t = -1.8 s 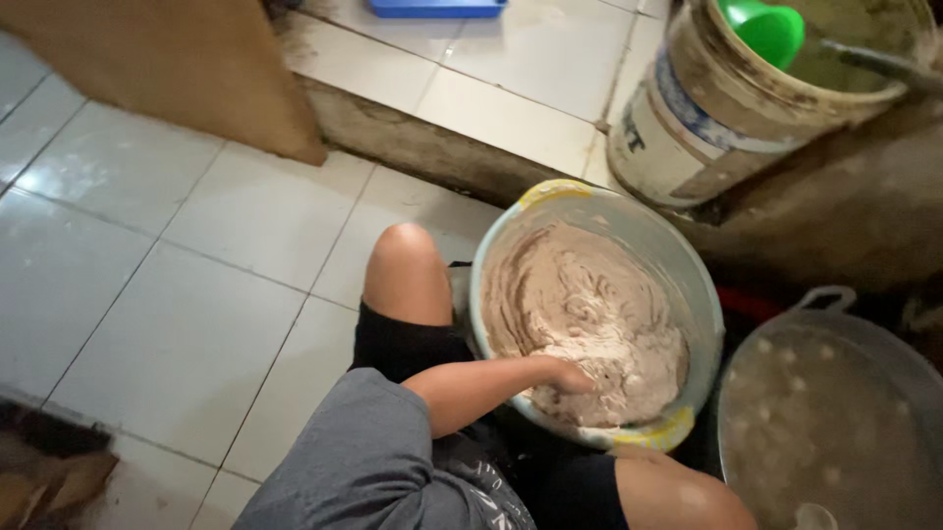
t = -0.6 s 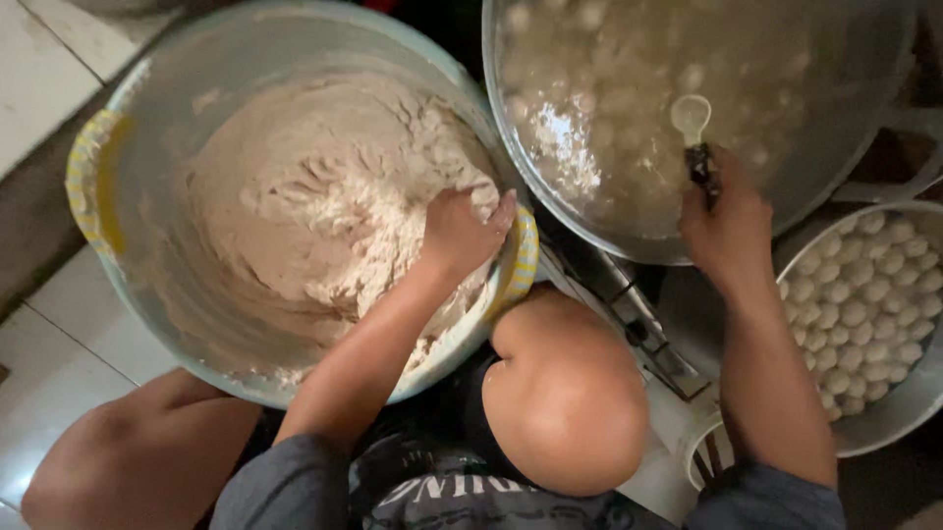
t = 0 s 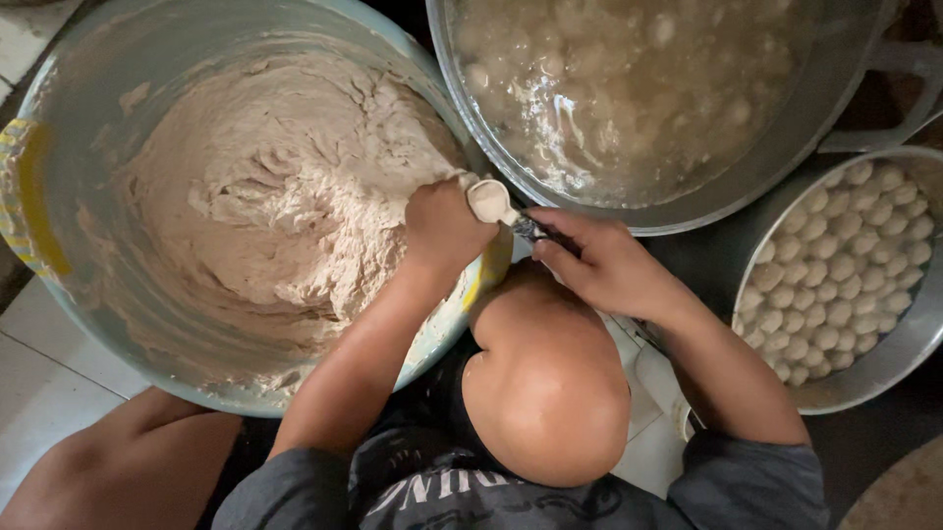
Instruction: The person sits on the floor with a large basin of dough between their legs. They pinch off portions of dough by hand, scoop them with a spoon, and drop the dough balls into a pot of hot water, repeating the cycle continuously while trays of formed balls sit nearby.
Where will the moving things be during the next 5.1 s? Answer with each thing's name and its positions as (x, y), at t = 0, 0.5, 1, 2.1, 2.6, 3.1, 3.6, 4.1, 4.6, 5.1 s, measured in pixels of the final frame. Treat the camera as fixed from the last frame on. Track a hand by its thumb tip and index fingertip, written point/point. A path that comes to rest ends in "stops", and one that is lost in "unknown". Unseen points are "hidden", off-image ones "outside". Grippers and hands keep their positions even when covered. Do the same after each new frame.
small white scoop spoon with black handle: (520, 222) (652, 179) (511, 209) (549, 181) (518, 194) (627, 109) (494, 202) (554, 90) (559, 127) (493, 174)
left hand: (491, 209)/(480, 195) (477, 177)/(454, 181) (487, 193)/(475, 188) (482, 169)/(465, 168) (472, 186)/(450, 172) (471, 164)/(460, 169) (471, 194)/(454, 178) (451, 195)/(395, 178) (471, 152)/(454, 158) (461, 171)/(440, 166)
right hand: (540, 249)/(526, 214) (650, 205)/(658, 166) (531, 235)/(516, 196) (583, 201)/(573, 179) (548, 210)/(528, 191) (633, 142)/(627, 118) (520, 224)/(501, 196) (567, 127)/(574, 88) (580, 155)/(576, 134) (526, 189)/(513, 173)

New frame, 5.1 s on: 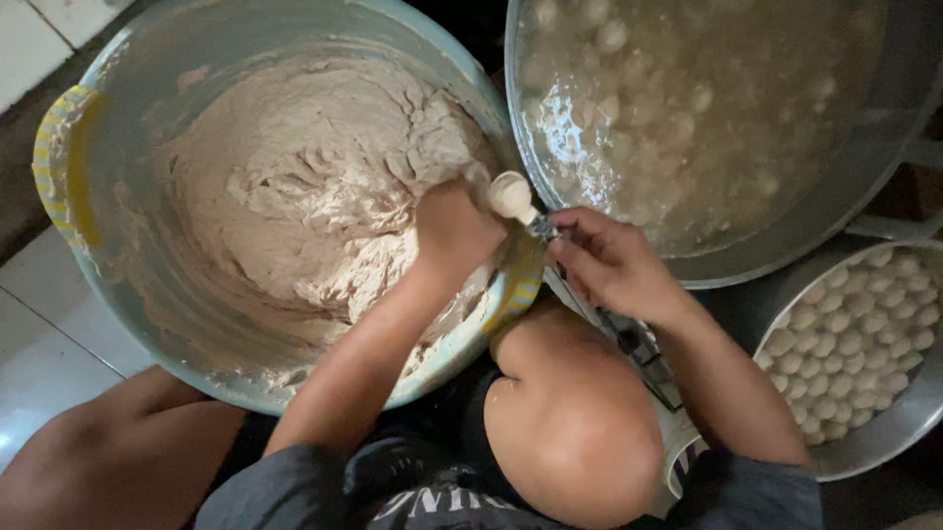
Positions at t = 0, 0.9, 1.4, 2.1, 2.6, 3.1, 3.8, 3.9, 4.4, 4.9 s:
small white scoop spoon with black handle: (536, 221) (710, 81) (528, 202) (598, 142) (532, 192) (698, 36) (535, 196) (520, 207) (601, 108) (518, 207)
left hand: (503, 210)/(483, 202) (496, 166)/(489, 153) (501, 181)/(489, 172) (497, 167)/(484, 164) (496, 184)/(477, 187) (492, 183)/(446, 189) (501, 183)/(487, 171) (500, 183)/(488, 171) (496, 173)/(477, 164) (499, 190)/(489, 185)
right hand: (566, 242)/(555, 223) (700, 121)/(710, 103) (548, 224)/(538, 188) (610, 175)/(607, 139) (562, 211)/(545, 186) (706, 68)/(727, 30) (555, 224)/(549, 194) (548, 225)/(538, 196) (618, 137)/(612, 97) (540, 231)/(533, 194)

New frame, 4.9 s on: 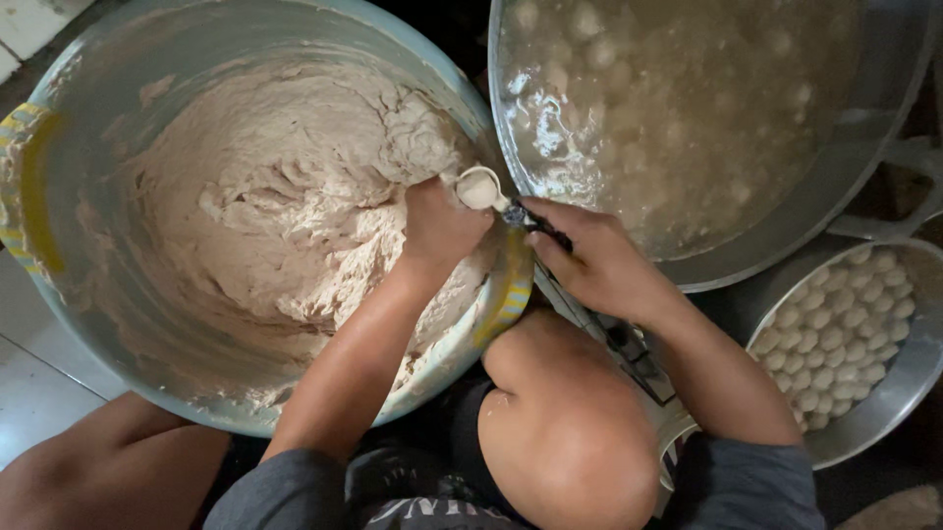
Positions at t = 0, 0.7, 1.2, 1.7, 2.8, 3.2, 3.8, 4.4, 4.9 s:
small white scoop spoon with black handle: (511, 212) (681, 46) (558, 165) (508, 195) (516, 241) (703, 174) (600, 247) (596, 268) (604, 267)
left hand: (489, 193)/(479, 188) (448, 160)/(406, 148) (487, 173)/(466, 166) (483, 185)/(461, 172) (479, 208)/(461, 213) (478, 226)/(418, 238) (512, 244)/(489, 240) (503, 243)/(458, 224) (513, 245)/(493, 252)
right hand: (534, 237)/(526, 198) (687, 80)/(700, 46) (600, 190)/(588, 163) (543, 215)/(533, 183) (544, 263)/(531, 235) (696, 212)/(710, 175) (622, 279)/(608, 269) (613, 302)/(606, 268) (622, 297)/(614, 271)

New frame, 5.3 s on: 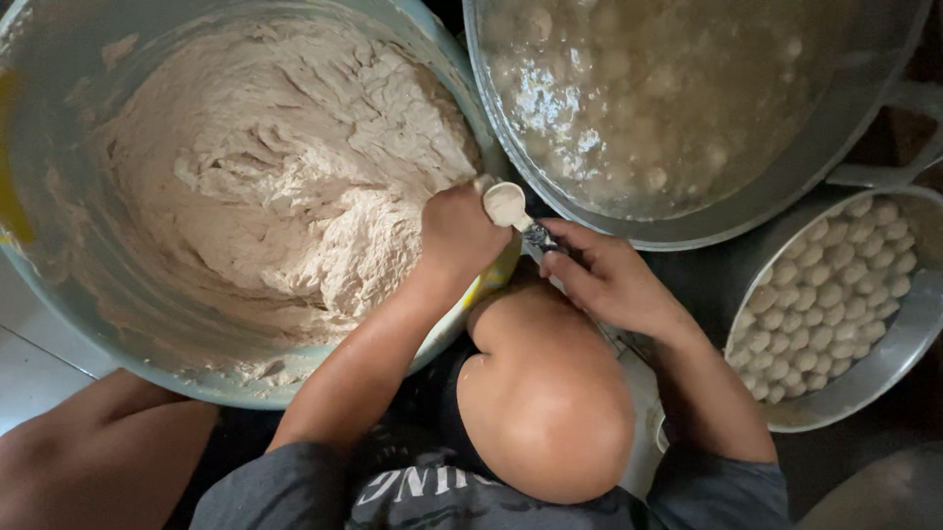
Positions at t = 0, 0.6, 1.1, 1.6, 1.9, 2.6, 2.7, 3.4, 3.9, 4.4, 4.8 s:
small white scoop spoon with black handle: (532, 230) (699, 164) (597, 199) (537, 234) (627, 202) (532, 238) (537, 241) (649, 201) (535, 227) (705, 140) (736, 128)
left hand: (506, 211)/(494, 197) (469, 165)/(421, 147) (506, 190)/(482, 196) (503, 213)/(488, 195) (497, 196)/(480, 191) (512, 218)/(500, 202) (509, 217)/(491, 199) (507, 198)/(489, 206) (511, 209)/(492, 197) (475, 171)/(441, 164) (498, 172)/(481, 182)
right hand: (550, 260)/(536, 228) (705, 200)/(717, 165) (622, 228)/(616, 208) (563, 254)/(543, 235) (639, 230)/(647, 195) (551, 257)/(532, 231) (560, 257)/(540, 234) (657, 231)/(652, 204) (555, 251)/(535, 228) (696, 168)/(714, 129) (725, 168)/(736, 140)

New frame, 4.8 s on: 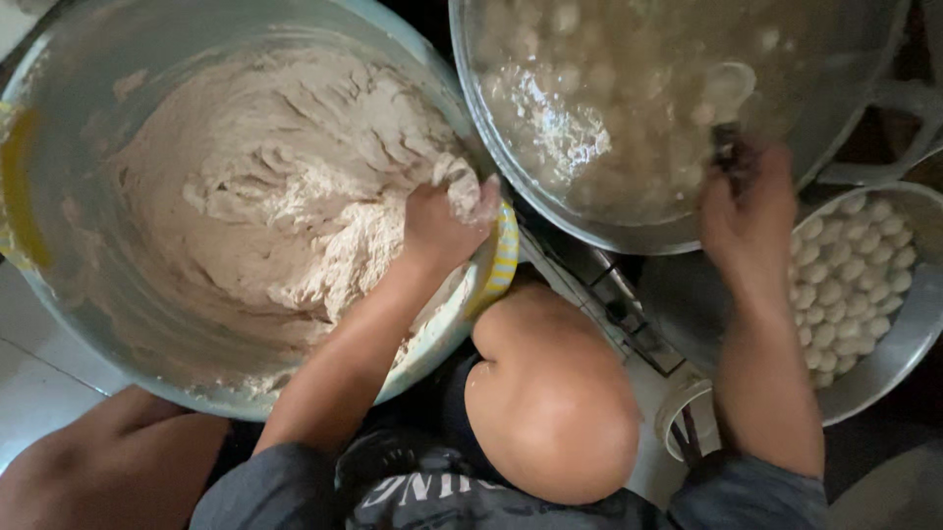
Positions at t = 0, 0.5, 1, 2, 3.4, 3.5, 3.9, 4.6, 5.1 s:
small white scoop spoon with black handle: (725, 130) (529, 231) (664, 173) (546, 224) (557, 232) (608, 203) (646, 190) (581, 197) (690, 145)
left hand: (494, 181)/(478, 192) (509, 208)/(496, 201) (490, 198)/(467, 188) (476, 181)/(446, 181) (493, 217)/(470, 202) (485, 207)/(461, 199) (499, 207)/(484, 209) (484, 213)/(463, 197) (487, 205)/(472, 200)
right hand: (716, 168)/(726, 141) (555, 256)/(539, 223) (661, 208)/(666, 173) (568, 246)/(550, 220) (585, 251)/(570, 229) (623, 237)/(615, 205) (652, 226)/(648, 197) (598, 224)/(589, 185) (676, 184)/(674, 166)

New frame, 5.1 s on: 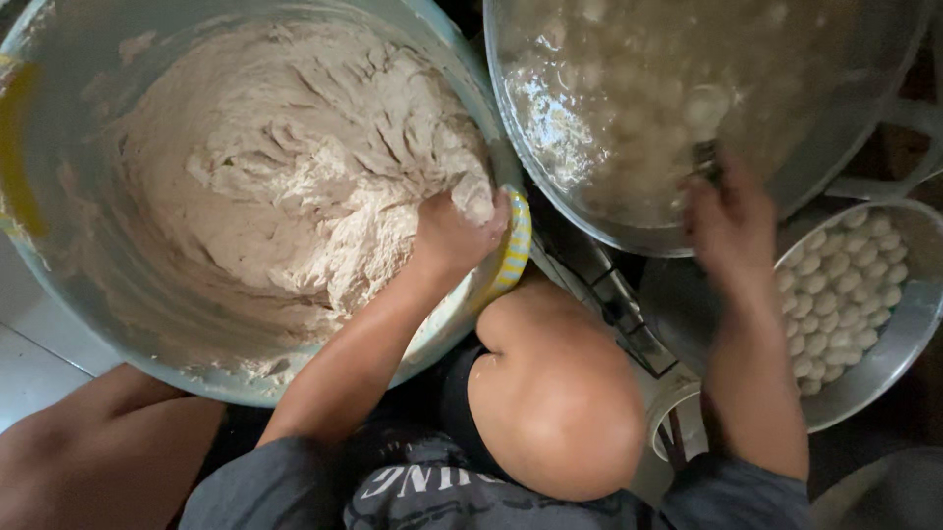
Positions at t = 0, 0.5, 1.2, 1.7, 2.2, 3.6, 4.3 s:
small white scoop spoon with black handle: (706, 147) (526, 218) (713, 9) (290, 149) hidden (251, 226) (253, 221)
left hand: (501, 194)/(485, 189) (505, 209)/(487, 200) (365, 289)/(330, 282) (351, 321)/(316, 302) (324, 328)/(276, 325) (325, 323)/(278, 300) (326, 325)/(279, 299)
right hand: (689, 186)/(688, 168) (550, 237)/(528, 218) (704, 42)/(710, 32) (398, 259)/(352, 178) outside (310, 248)/(309, 231) (305, 243)/(309, 226)

